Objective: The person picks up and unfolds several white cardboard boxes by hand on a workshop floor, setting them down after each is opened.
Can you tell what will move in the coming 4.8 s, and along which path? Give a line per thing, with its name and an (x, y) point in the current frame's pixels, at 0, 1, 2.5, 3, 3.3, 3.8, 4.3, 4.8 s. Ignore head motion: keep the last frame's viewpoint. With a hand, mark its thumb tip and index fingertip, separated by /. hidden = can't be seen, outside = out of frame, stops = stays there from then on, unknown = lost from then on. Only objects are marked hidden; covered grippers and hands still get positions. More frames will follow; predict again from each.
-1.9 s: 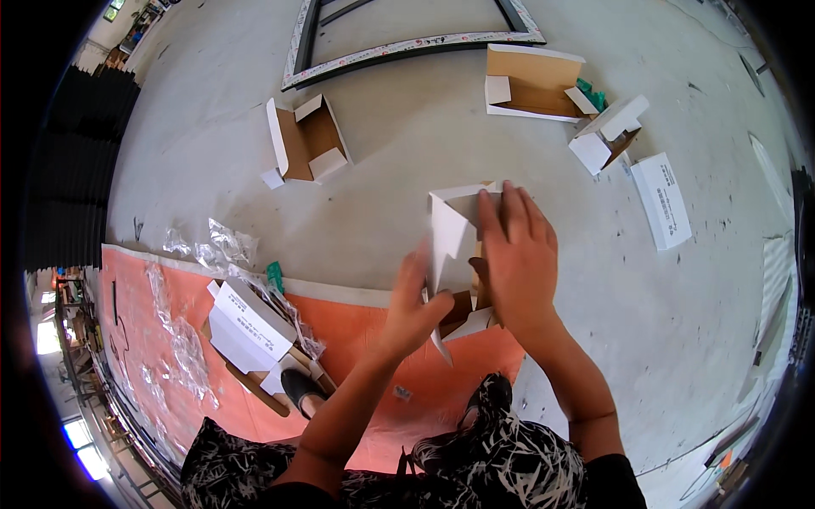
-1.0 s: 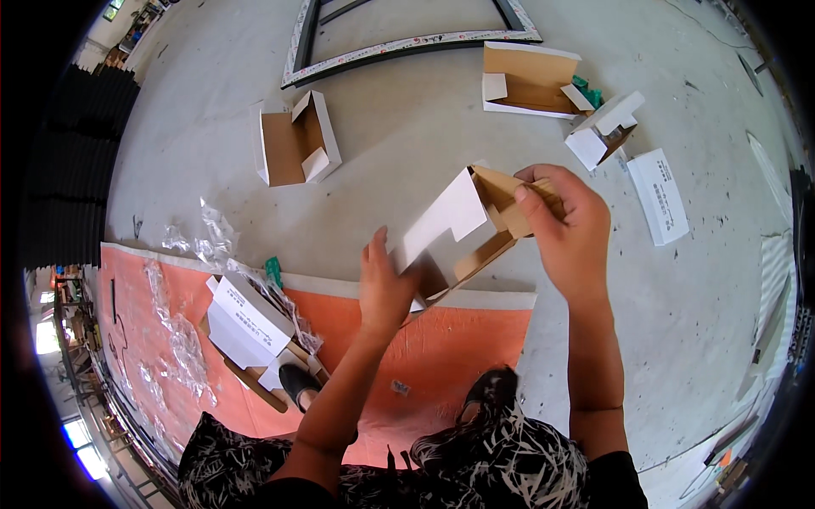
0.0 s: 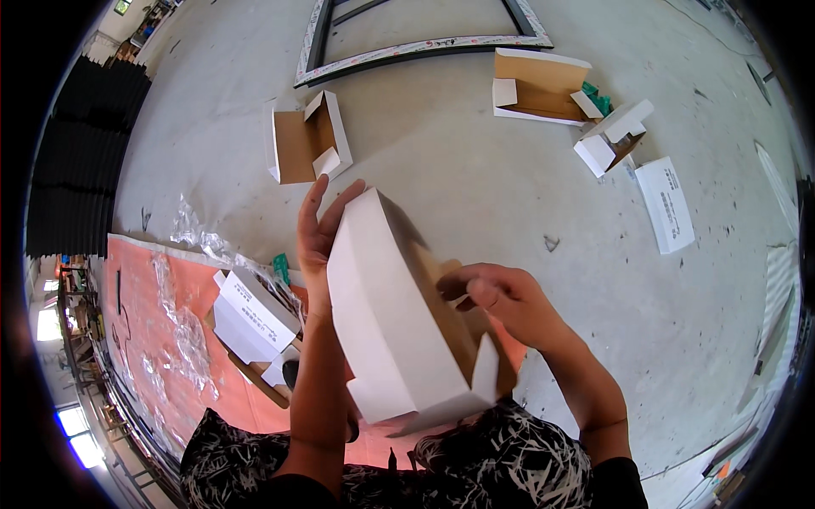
white cardboard box: (407, 312) (423, 295) (310, 234) (264, 338) (269, 338) (260, 328) stops
white cardboard box: (311, 140) (311, 140) (311, 140) (311, 140) (311, 140) (316, 140) (406, 197) (379, 213)
left hand: (365, 227)/(321, 181) (392, 247)/(397, 234) (279, 266)/(272, 254) (247, 343)/(248, 339) (272, 369)/(260, 376) (309, 174)/(286, 170) (354, 241)/(359, 233) (407, 267)/(365, 217)
right hand: (468, 289)/(447, 284) (442, 251)/(435, 236) (379, 286)/(376, 276) (378, 318)/(375, 321) (398, 305)/(396, 306) (405, 327)/(401, 328) (425, 241)/(437, 205) (434, 274)/(448, 237)

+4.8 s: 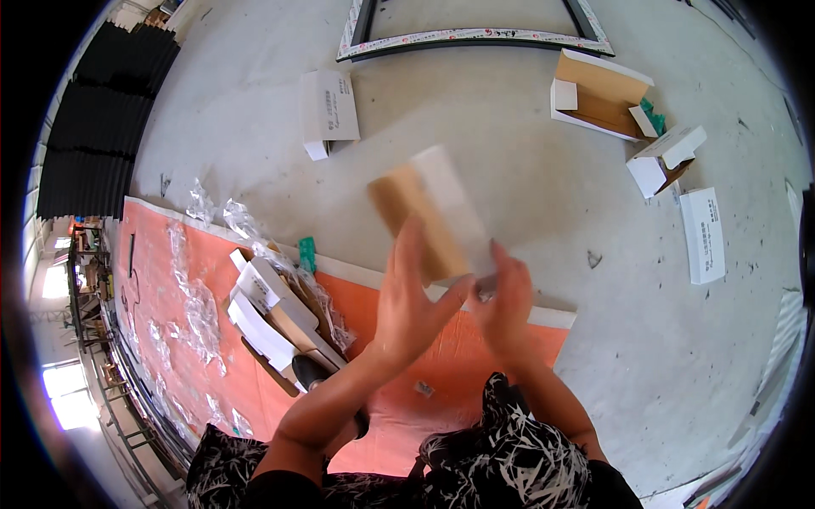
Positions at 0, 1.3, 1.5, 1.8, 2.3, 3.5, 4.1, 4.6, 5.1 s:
white cardboard box: (430, 216) (476, 246) (493, 268) (501, 266) (509, 266) (502, 236) (473, 214) (564, 225) (544, 243)
left hand: (453, 276)/(414, 218) (455, 264)/(413, 214) (463, 288)/(451, 236) (464, 295)/(468, 256) (447, 272)/(453, 224) (448, 272)/(437, 238) (429, 229)/(434, 215) (493, 277)/(505, 237) (502, 306)/(484, 294)
right hand: (476, 282)/(496, 246) (490, 281)/(505, 265) (503, 279)/(513, 265) (500, 278)/(542, 232) (548, 279)/(535, 255) (524, 269)/(530, 266) (501, 296)/(500, 273) (552, 279)/(546, 265) (542, 291)/(535, 279)

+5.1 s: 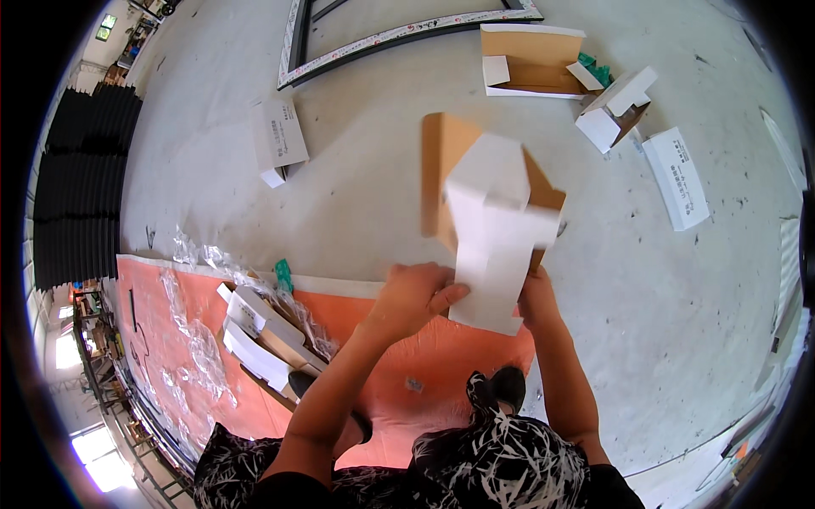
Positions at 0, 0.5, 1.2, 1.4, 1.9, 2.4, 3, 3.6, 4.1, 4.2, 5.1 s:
white cardboard box: (492, 219) (430, 251) (449, 275) (386, 225) (256, 355) (268, 339) (276, 344) (272, 341) (278, 343) stops
white cardboard box: (279, 137) (279, 137) (279, 137) (279, 137) (279, 137) (279, 137) (279, 137) (279, 137) (271, 130) (226, 142) (234, 136)
left hand: (462, 291)/(446, 282) (366, 220)/(397, 205) (443, 284)/(415, 258) (347, 258)/(347, 239) (248, 390)/(246, 385) (279, 365)/(276, 365) (288, 339)/(271, 320) (303, 368)/(270, 327) (246, 315)/(239, 302) (231, 300)/(225, 289) (235, 188)/(228, 175)
right hand: (508, 268)/(499, 257) (474, 285)/(472, 286) (472, 290)/(469, 281) (410, 265)/(408, 244) (359, 318)/(357, 316) (270, 362)/(263, 352) (310, 361)/(293, 344) (286, 307)/(293, 305) (295, 146)/(297, 147) (269, 162)/(268, 161) (353, 221)/(350, 198)

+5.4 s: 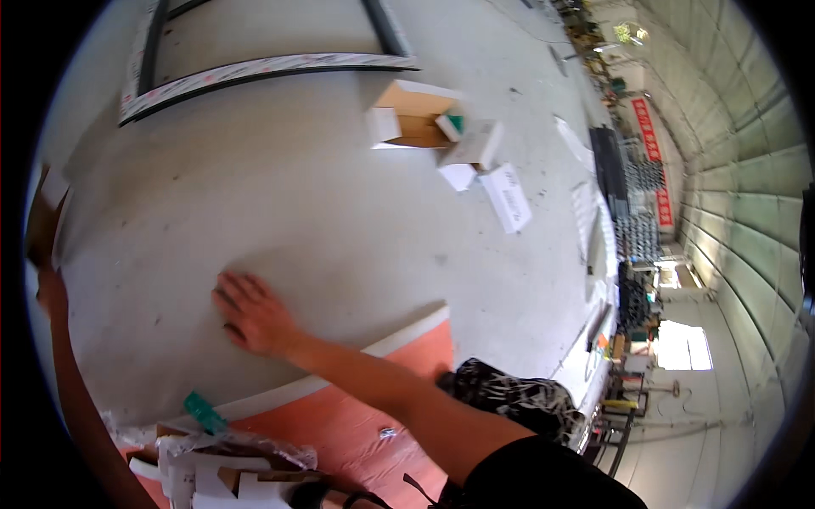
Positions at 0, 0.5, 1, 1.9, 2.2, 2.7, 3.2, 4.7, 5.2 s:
white cardboard box: (51, 223) (81, 226) (265, 414) (228, 457) (230, 465) (218, 451) (224, 479) outside outside
right hand: (227, 330)/(216, 294) (210, 324)/(201, 290) (268, 425)/(235, 330) (240, 436)/(228, 395) (233, 429)/(213, 380) (239, 424)/(225, 373) (264, 417)/(248, 409) (280, 470)/(234, 454) (269, 489)/(214, 458)

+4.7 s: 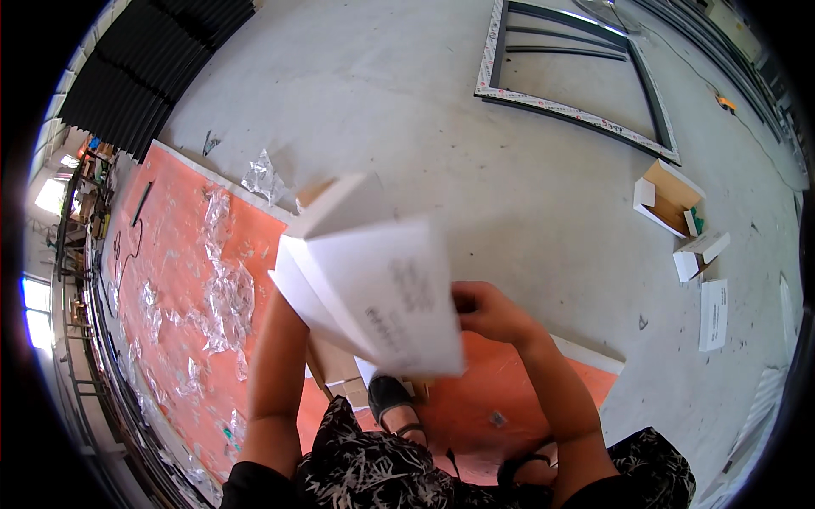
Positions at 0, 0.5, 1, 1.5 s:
white cardboard box: (369, 282) (430, 329) (492, 293) (513, 308)
left hand: (345, 218)/(356, 207) (398, 252)/(413, 245) (454, 340)/(468, 321) (458, 315)/(471, 301)
right hand: (442, 314)/(427, 281) (465, 258)/(455, 223) (501, 232)/(507, 194) (527, 232)/(542, 190)

